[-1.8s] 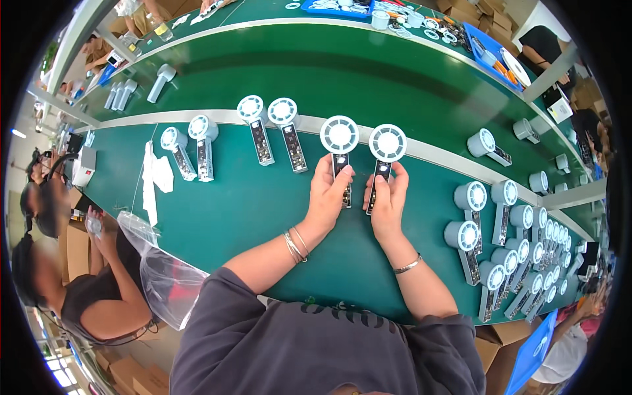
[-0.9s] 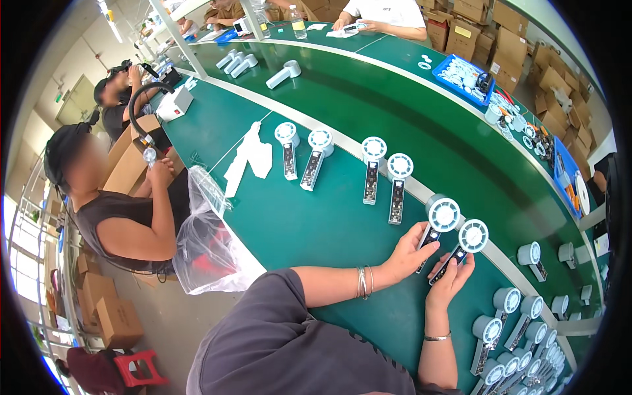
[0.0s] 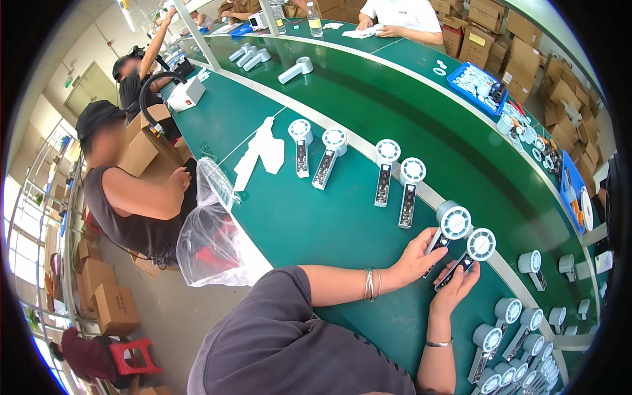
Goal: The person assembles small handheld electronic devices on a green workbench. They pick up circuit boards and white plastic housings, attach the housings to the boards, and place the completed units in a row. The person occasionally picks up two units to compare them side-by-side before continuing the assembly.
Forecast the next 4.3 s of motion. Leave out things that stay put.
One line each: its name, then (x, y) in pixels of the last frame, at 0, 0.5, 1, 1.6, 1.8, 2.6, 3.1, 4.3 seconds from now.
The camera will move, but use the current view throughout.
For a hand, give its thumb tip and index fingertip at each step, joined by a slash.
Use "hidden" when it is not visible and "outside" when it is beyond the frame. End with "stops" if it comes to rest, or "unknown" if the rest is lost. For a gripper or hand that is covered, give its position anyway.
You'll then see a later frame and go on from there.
pale blue handheld fan with exposed circuit board: (445, 236) (446, 234) (447, 235) (445, 233) (441, 231) (437, 232) (437, 232) (380, 189)
pale blue handheld fan with exposed circuit board: (469, 258) (470, 257) (468, 256) (470, 258) (466, 255) (465, 254) (466, 255) (457, 235)
left hand: (444, 251)/(447, 232) (447, 249)/(448, 232) (447, 249)/(449, 233) (445, 247)/(446, 231) (443, 248)/(442, 232) (438, 245)/(438, 238) (438, 245)/(438, 236) (391, 208)/(384, 197)
right hand: (461, 267)/(471, 256) (463, 267)/(473, 257) (464, 266)/(472, 256) (463, 268)/(474, 258) (458, 265)/(469, 258) (453, 264)/(464, 255) (455, 264)/(465, 256) (438, 240)/(449, 239)

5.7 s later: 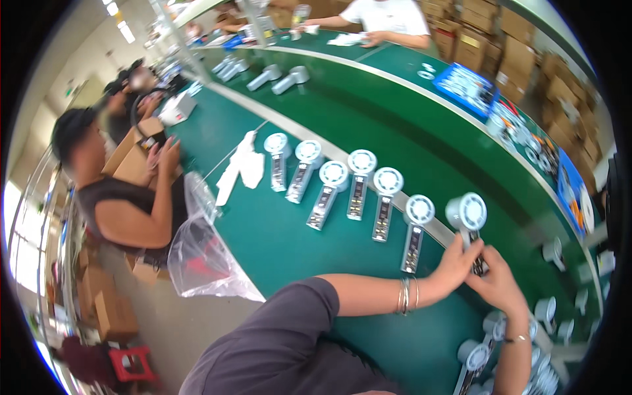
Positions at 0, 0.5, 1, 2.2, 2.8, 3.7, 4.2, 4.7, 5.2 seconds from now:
pale blue handheld fan with exposed circuit board: (470, 228) (474, 275) (472, 268) (448, 269) stops
pale blue handheld fan with exposed circuit board: (554, 253) hidden hidden (474, 293) stops
left hand: (481, 244)/(479, 241) (466, 299)/(467, 289) (467, 287)/(466, 278) (438, 282)/(443, 273) stops

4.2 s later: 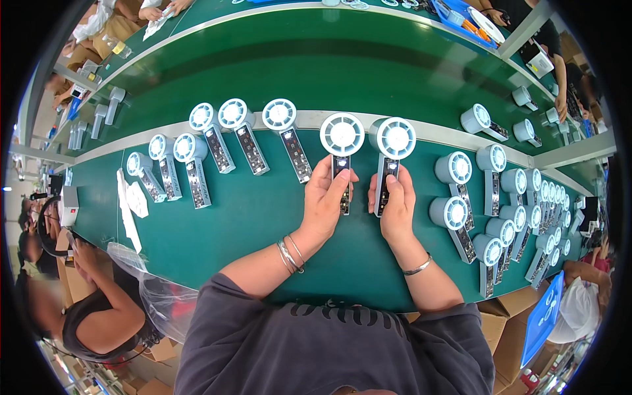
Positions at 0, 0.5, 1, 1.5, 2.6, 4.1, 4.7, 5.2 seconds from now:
pale blue handheld fan with exposed circuit board: (342, 154) (340, 155) (338, 154) (339, 155) (353, 154) (338, 153) (359, 129) (354, 141)
pale blue handheld fan with exposed circuit board: (391, 158) (390, 160) (389, 159) (390, 160) (398, 160) (384, 155) (394, 135) (386, 144)
left hand: (345, 172)/(347, 162) (345, 171)/(346, 162) (344, 171)/(345, 161) (344, 171)/(345, 162) (360, 174)/(355, 163) (345, 169)/(345, 158) (359, 143)/(358, 139) (195, 167)/(191, 163)
right hand: (392, 176)/(382, 167) (389, 179)/(385, 164) (387, 178)/(384, 162) (389, 178)/(384, 163) (392, 176)/(393, 165) (384, 173)/(379, 162) (390, 150)/(398, 153) (244, 188)/(253, 174)

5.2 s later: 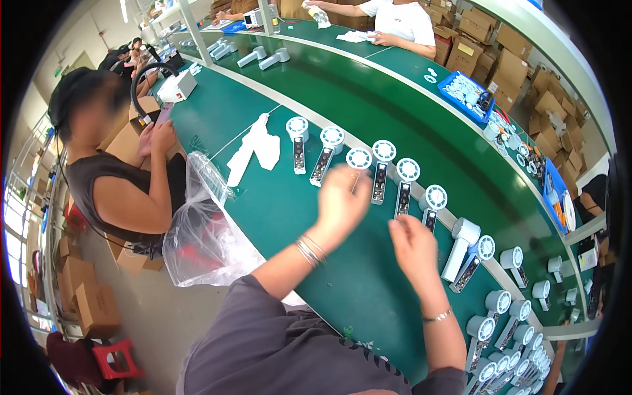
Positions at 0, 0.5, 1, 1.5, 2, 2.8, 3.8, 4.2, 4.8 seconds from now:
pale blue handheld fan with exposed circuit board: (357, 165) (357, 165) (353, 174) (370, 219) (401, 304) (412, 324) (479, 285) hidden outside
pale blue handheld fan with exposed circuit board: (327, 152) (329, 149) (336, 158) (315, 197) (320, 253) (316, 263) (378, 262) stops
left hand: (365, 180)/(363, 174) (328, 169)/(317, 146) (333, 177)/(328, 162) (309, 210)/(312, 194) (301, 276)/(312, 251) (299, 283)/(311, 261) (425, 286)/(438, 257) (418, 267)/(435, 255) (401, 236)/(410, 232)
right hand: (393, 225)/(399, 220) (396, 202)/(412, 196) (331, 200)/(362, 184) (364, 246)/(367, 232) (401, 330)/(412, 299) (407, 341)/(415, 321) (447, 321)/(471, 303) unknown

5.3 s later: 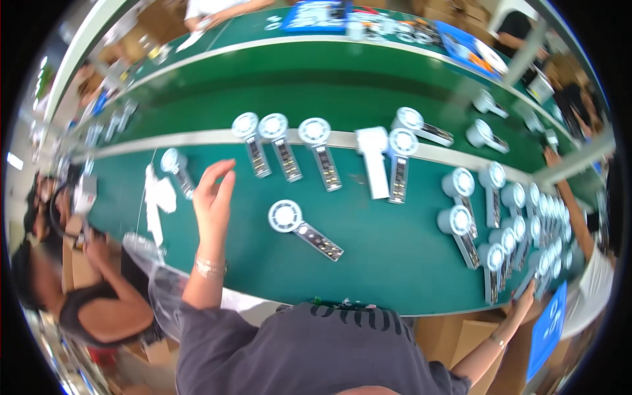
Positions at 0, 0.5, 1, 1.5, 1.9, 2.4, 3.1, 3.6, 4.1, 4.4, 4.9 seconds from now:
pale blue handheld fan with exposed circuit board: (533, 272) (537, 259) hidden hidden hidden hidden hidden hidden hidden hidden hidden
pale blue handheld fan with exposed circuit board: (300, 227) (300, 227) (302, 227) (263, 226) (263, 222) (337, 232) (376, 253) (365, 262) (517, 365) (475, 235) (400, 218)
pale blue handheld fan with exposed circuit board: (178, 171) (178, 171) (178, 171) (178, 171) (185, 167) (207, 208) (235, 270) (243, 271) (176, 269) (119, 341) (221, 232)
pale blue handheld fan with exposed circuit board: (420, 125) (420, 125) (411, 123) (428, 167) (425, 176) stops
left hand: (232, 175)/(232, 164) (244, 164)/(236, 157) (296, 238)/(290, 197) (257, 231)/(258, 190) (194, 170)/(186, 183) (212, 228)/(205, 211) (234, 287)/(227, 261) (241, 287)/(236, 263) (204, 281)/(194, 271) (179, 318)/(150, 304) (238, 261)/(222, 241)
right hand: (534, 280)/(522, 282) (546, 249)/(552, 247) (428, 140)/(431, 126) (434, 178)/(445, 169) (274, 253)/(292, 227) (348, 263)/(346, 229) (384, 284)/(385, 254) (377, 283)/(376, 260) (453, 345)/(483, 285) (400, 301)/(419, 267) (386, 272)/(389, 247)

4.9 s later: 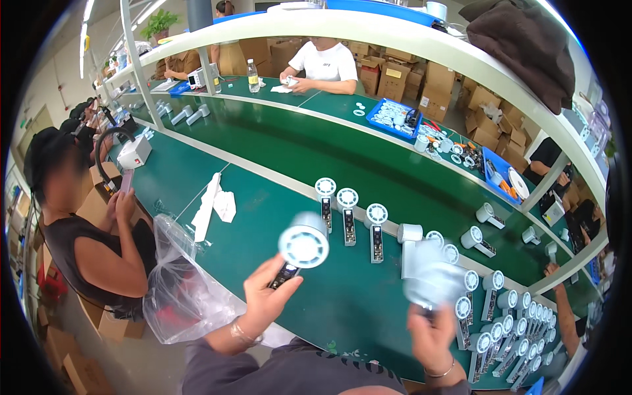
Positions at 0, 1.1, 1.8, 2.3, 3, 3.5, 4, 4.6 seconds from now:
pale blue handheld fan with exposed circuit board: (433, 282) (451, 323) (534, 329) (510, 327) (517, 262) (515, 293) (390, 315) (529, 361)
pale blue handheld fan with exposed circuit board: (297, 254) (305, 240) (244, 278) (232, 274) (269, 184) (260, 224) (301, 289) (218, 317)
left hand: (296, 283)/(289, 262) (301, 268)/(294, 240) (307, 257)/(281, 236) (294, 250)/(282, 241) (273, 234)/(273, 228) (282, 265)/(291, 238) (287, 302)/(291, 280) (300, 259)/(280, 239)
right hand: (414, 318)/(420, 301) (423, 326)/(433, 297) (484, 330)/(512, 290) (462, 308)/(482, 271) (477, 307)/(496, 266) (479, 324)/(481, 290) (396, 336)/(402, 319) (480, 328)/(495, 291)

